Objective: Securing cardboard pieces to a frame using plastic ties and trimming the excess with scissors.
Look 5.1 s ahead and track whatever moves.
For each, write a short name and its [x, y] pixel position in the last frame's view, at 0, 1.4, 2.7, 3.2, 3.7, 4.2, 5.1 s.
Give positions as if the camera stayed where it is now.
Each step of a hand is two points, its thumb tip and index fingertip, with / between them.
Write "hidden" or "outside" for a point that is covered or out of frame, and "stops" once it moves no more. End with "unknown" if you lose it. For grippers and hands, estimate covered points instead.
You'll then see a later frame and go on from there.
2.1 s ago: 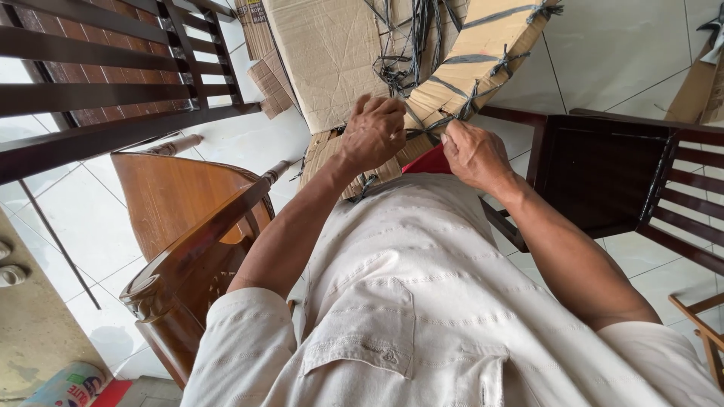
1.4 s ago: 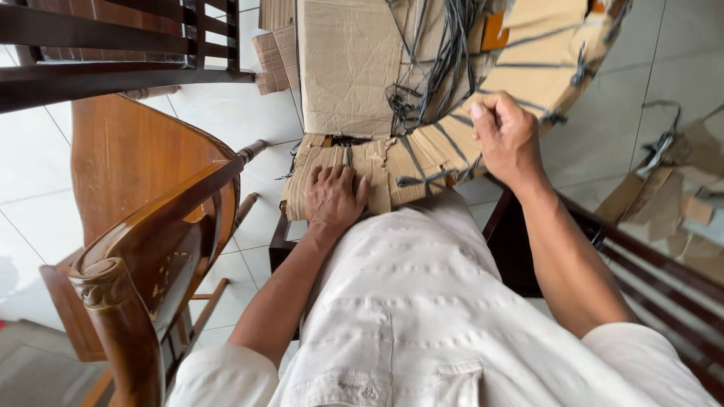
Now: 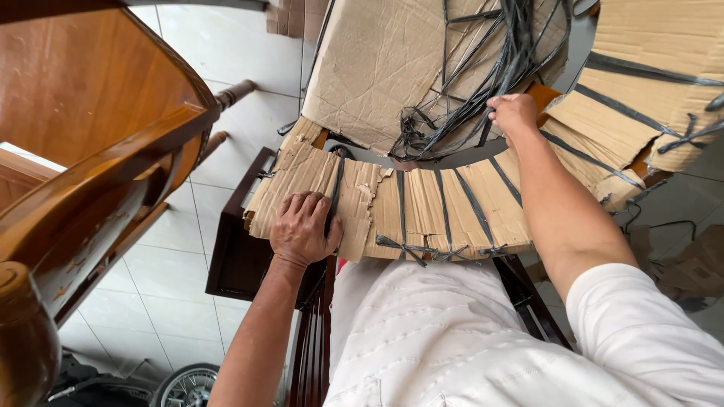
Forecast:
dark grey plastic tie strip: [494, 106] [405, 289] [459, 316] [378, 266] [335, 233] [357, 239] [327, 220]
left hand: [338, 214]/[328, 205] [357, 249]/[365, 230] [413, 269]/[417, 255] [365, 244]/[381, 233] [279, 149]/[318, 147] [367, 221]/[377, 216] [273, 118]/[206, 65]
right hand: [498, 100]/[492, 102] [458, 288]/[445, 284] [505, 317]/[526, 298] [394, 283]/[395, 278] [360, 282]/[352, 282] [356, 263]/[351, 263] [398, 303]/[389, 309]

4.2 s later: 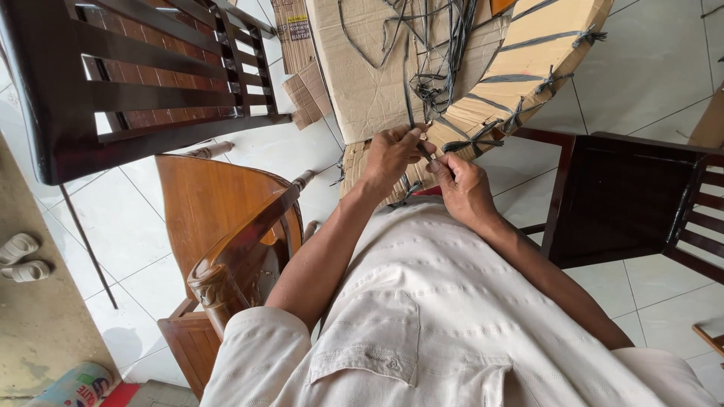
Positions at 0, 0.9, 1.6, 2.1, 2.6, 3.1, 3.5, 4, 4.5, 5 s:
dark grey plastic tie strip: [423, 148] [384, 133] [419, 115] [394, 119] [356, 164] [362, 171] [373, 150] [381, 153] [387, 156] [394, 158]
left hand: [420, 129]/[428, 126] [312, 101]/[261, 96] [380, 118]/[380, 116] [379, 122]/[379, 128] [389, 132]/[393, 133] [400, 139]/[401, 141] [428, 126]/[415, 143] [406, 131]/[396, 142] [391, 158]/[392, 138] [409, 133]/[383, 143]
right hand: [434, 162]/[433, 171] [481, 148]/[481, 165] [477, 127]/[478, 134] [528, 153]/[519, 153] [538, 185]/[530, 185] [533, 215]/[526, 220] [524, 213]/[516, 217] [486, 198]/[475, 202] [401, 172]/[409, 163] [392, 170]/[386, 178]

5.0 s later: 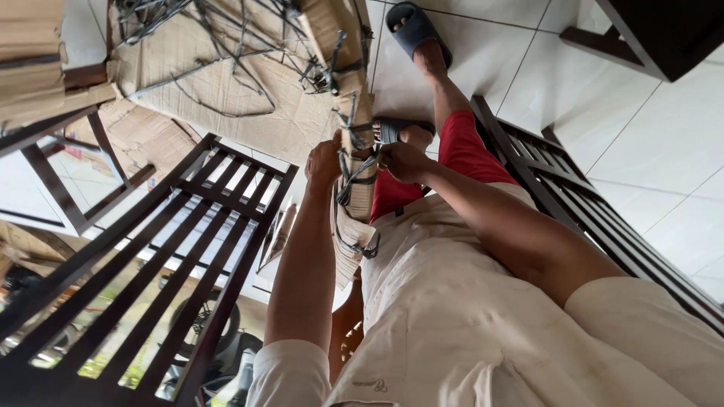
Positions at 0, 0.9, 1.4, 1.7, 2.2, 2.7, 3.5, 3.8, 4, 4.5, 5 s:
dark grey plastic tie strip: [364, 153] [400, 143] [406, 191] [372, 250] [342, 240] [336, 218] [337, 204] [339, 201] [341, 203] [332, 215] [318, 218]
left hand: [344, 132]/[342, 154] [338, 175]/[341, 172] [321, 218]/[327, 220] [300, 240]/[310, 215] [347, 240]/[339, 218] [358, 217]/[360, 213] [330, 211]/[342, 209] [334, 199]/[343, 198] [338, 199]/[340, 193] [315, 211]/[336, 213] [314, 208]/[338, 209]
right hand: [378, 156]/[379, 168] [495, 148]/[496, 156] [466, 204]/[474, 209] [397, 265]/[412, 262] [346, 254]/[363, 256] [329, 229]/[341, 225] [349, 198]/[355, 198] [347, 203]/[355, 201] [352, 210]/[360, 209] [341, 215]/[342, 213] [320, 222]/[324, 224]

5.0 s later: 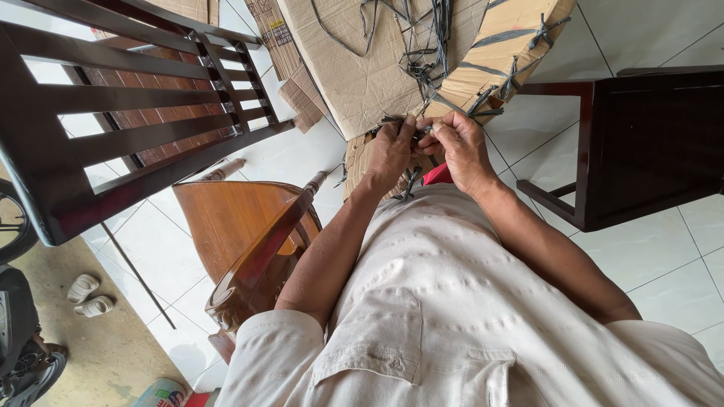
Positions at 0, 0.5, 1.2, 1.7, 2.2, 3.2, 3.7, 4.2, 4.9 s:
dark grey plastic tie strip: [416, 128] [415, 133] [420, 131] [418, 138] [425, 150] [421, 147] [423, 134] stops
left hand: [415, 119]/[425, 136] [408, 119]/[421, 131] [415, 132]/[420, 133] [420, 127]/[419, 127] [426, 120]/[428, 114] [424, 113]/[427, 110] [404, 127]/[411, 142] [423, 147]/[428, 151] [423, 165]/[432, 155]
right hand: [431, 125]/[428, 130] [441, 122]/[440, 131] [432, 97]/[434, 98] [422, 154]/[421, 146] [420, 166]/[430, 160] [428, 157]/[429, 154] [436, 147]/[432, 164] [434, 152]/[432, 163] [433, 156]/[440, 168]

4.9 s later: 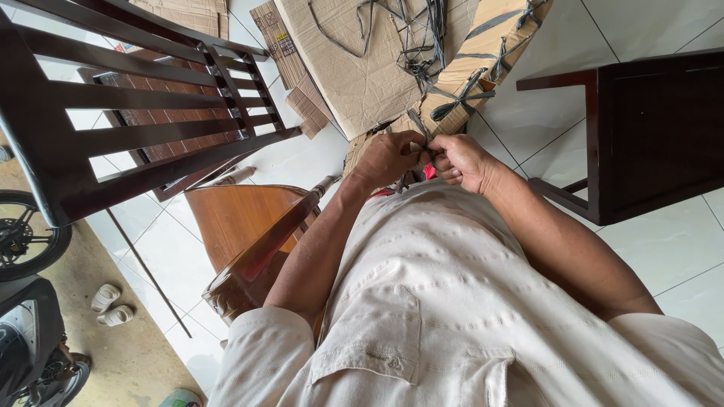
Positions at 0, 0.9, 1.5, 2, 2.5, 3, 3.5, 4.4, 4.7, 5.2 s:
dark grey plastic tie strip: [421, 129] [412, 130] [411, 128] [411, 130] [411, 131] [414, 136] [414, 134] [412, 132] [421, 136] [430, 151]
left hand: [420, 156]/[428, 146] [404, 145]/[409, 143] [420, 158]/[419, 140] [405, 142]/[408, 142] [407, 140]/[408, 144] [407, 141]/[406, 145] [408, 143]/[409, 148] [412, 146]/[411, 145] [405, 139]/[404, 140] [421, 137]/[420, 142]
right hand: [429, 145]/[436, 156] [417, 143]/[418, 150] [414, 143]/[415, 154] [423, 133]/[419, 140] [419, 144]/[418, 141] [426, 153]/[430, 155] [429, 146]/[433, 154] [417, 124]/[421, 135] [438, 157]/[446, 168] [449, 168]/[452, 177]

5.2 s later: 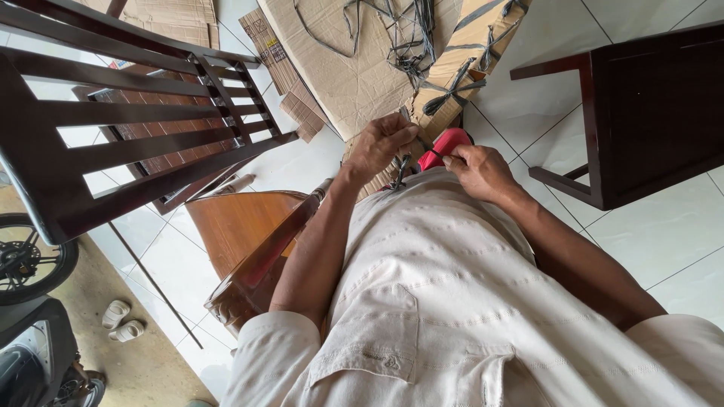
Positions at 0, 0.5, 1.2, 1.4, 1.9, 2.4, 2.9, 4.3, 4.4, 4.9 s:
dark grey plastic tie strip: [425, 145] [428, 140] [406, 122] [406, 121] [407, 122] [410, 121] [410, 120] [417, 127] [417, 129] [411, 123]
left hand: [415, 130]/[415, 136] [429, 141]/[426, 136] [425, 134]/[423, 137] [425, 133]/[422, 135] [425, 126]/[422, 130] [423, 127]/[416, 121] [417, 132]/[415, 110] [411, 137]/[416, 108] [410, 135]/[412, 116] [419, 142]/[411, 138]
right hand: [447, 160]/[450, 169] [440, 134]/[445, 145] [423, 127]/[414, 126] [423, 129]/[414, 128] [426, 128]/[428, 131] [417, 133]/[422, 132] [421, 131]/[425, 131] [426, 138]/[424, 139] [423, 136]/[423, 140] [422, 128]/[421, 133]

